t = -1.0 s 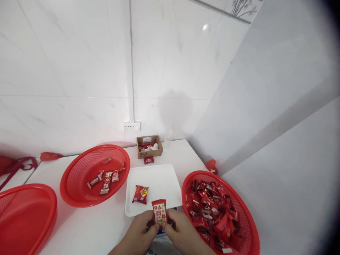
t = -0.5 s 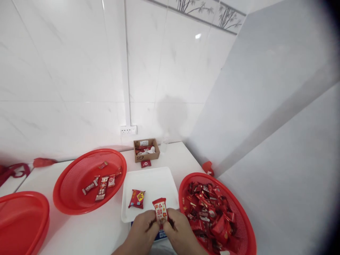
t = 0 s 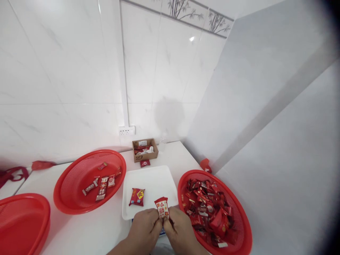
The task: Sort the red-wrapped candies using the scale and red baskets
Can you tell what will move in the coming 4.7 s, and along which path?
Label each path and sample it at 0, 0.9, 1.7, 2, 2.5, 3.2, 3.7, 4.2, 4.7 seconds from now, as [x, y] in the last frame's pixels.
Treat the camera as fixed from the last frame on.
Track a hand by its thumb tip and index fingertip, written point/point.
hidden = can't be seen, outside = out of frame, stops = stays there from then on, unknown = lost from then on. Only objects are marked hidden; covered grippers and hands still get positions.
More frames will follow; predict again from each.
red and white patterned candy packet: [163, 210] [163, 224] [161, 229] [160, 232] [164, 231] [163, 228] [167, 229] stops
left hand: [160, 217]/[161, 229] [172, 224]/[170, 233] [164, 218]/[165, 232] [164, 217]/[160, 229] [165, 226]/[169, 233] [160, 233]/[161, 234] [166, 239]/[166, 235] [172, 239]/[179, 239] [174, 251]/[177, 245]
right hand: [165, 217]/[164, 224] [160, 234]/[157, 239] [165, 236]/[159, 239] [163, 237]/[159, 241] [164, 228]/[162, 240] [158, 232]/[164, 234] [160, 231]/[162, 233] unknown

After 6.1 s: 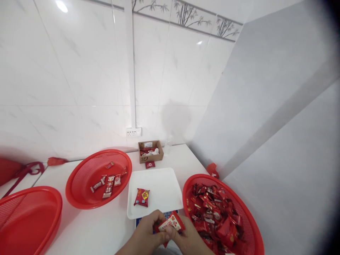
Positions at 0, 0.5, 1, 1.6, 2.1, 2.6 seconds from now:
left hand: [174, 234]/[166, 231] [172, 224]/[171, 227] [173, 228]/[175, 241] [168, 219]/[166, 227] [168, 217]/[163, 218] [165, 214]/[166, 220]
right hand: [166, 227]/[165, 229] [168, 226]/[163, 210] [169, 232]/[164, 226] [165, 223]/[168, 226] [166, 224]/[160, 230] [168, 220]/[167, 238]

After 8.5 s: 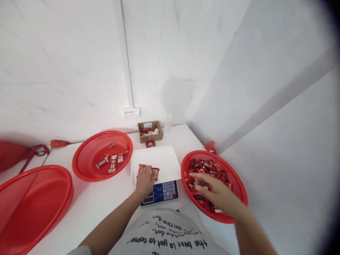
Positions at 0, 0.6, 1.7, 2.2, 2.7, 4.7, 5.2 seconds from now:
red and white patterned candy packet: [154, 173] [153, 170] [111, 160] hidden hidden [158, 173] [158, 173]
left hand: [154, 175]/[153, 167] [155, 173]/[154, 165] [114, 159]/[111, 157] unknown
right hand: [196, 184]/[192, 176] [181, 188]/[182, 177] stops

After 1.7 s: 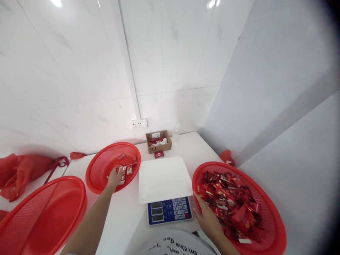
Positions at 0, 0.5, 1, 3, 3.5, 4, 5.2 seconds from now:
red and white patterned candy packet: [120, 172] hidden hidden [167, 188] stops
empty red plastic basket: [42, 218] [42, 218] [42, 218] hidden hidden [96, 207] [125, 184]
right hand: [195, 207]/[194, 194] [196, 207]/[195, 194] [196, 207]/[195, 194] [196, 208]/[194, 193] [196, 208]/[194, 193] [196, 208]/[194, 193] [210, 187]/[213, 176]

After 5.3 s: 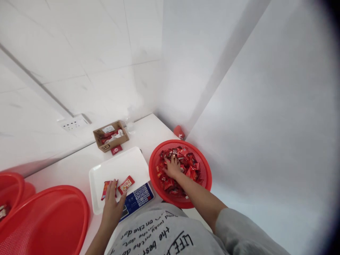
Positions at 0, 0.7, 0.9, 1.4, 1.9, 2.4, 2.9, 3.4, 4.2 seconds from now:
small red candy with gold lettering: hidden hidden [168, 163] [132, 185] [123, 192] [131, 182] [126, 168] stops
small dark red candy: hidden hidden hidden hidden hidden [138, 190] [124, 197] [116, 194] [118, 195]
left hand: [124, 191]/[115, 180] [138, 190]/[134, 179] [133, 189]/[131, 178] [133, 188]/[137, 184] [122, 193]/[125, 201] [119, 196]/[119, 205] [129, 203]/[128, 207] [118, 197]/[123, 205] [122, 209]/[125, 218]
right hand: [164, 170]/[164, 159] [164, 174]/[159, 168] [167, 162]/[165, 161] [133, 180]/[135, 181] [122, 186]/[130, 192] [132, 177]/[135, 183] [125, 181]/[125, 185] [114, 190]/[115, 202] [112, 202]/[120, 213]

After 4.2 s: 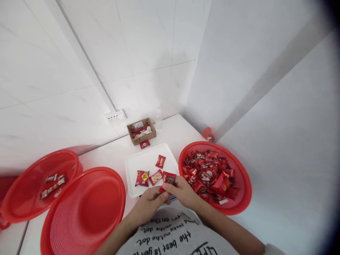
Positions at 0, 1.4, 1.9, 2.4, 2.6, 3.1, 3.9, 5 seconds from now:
small dark red candy: [169, 178] [167, 163] [168, 160] stops
small bunch of red candies: hidden hidden hidden hidden hidden [205, 167] [173, 170] [165, 172]
right hand: [162, 184]/[167, 196] [167, 163]/[167, 162] [209, 161]/[215, 154] [196, 175]/[194, 163] [197, 175]/[200, 161] [203, 168]/[202, 160] [173, 162]/[172, 157] [164, 165]/[163, 153]

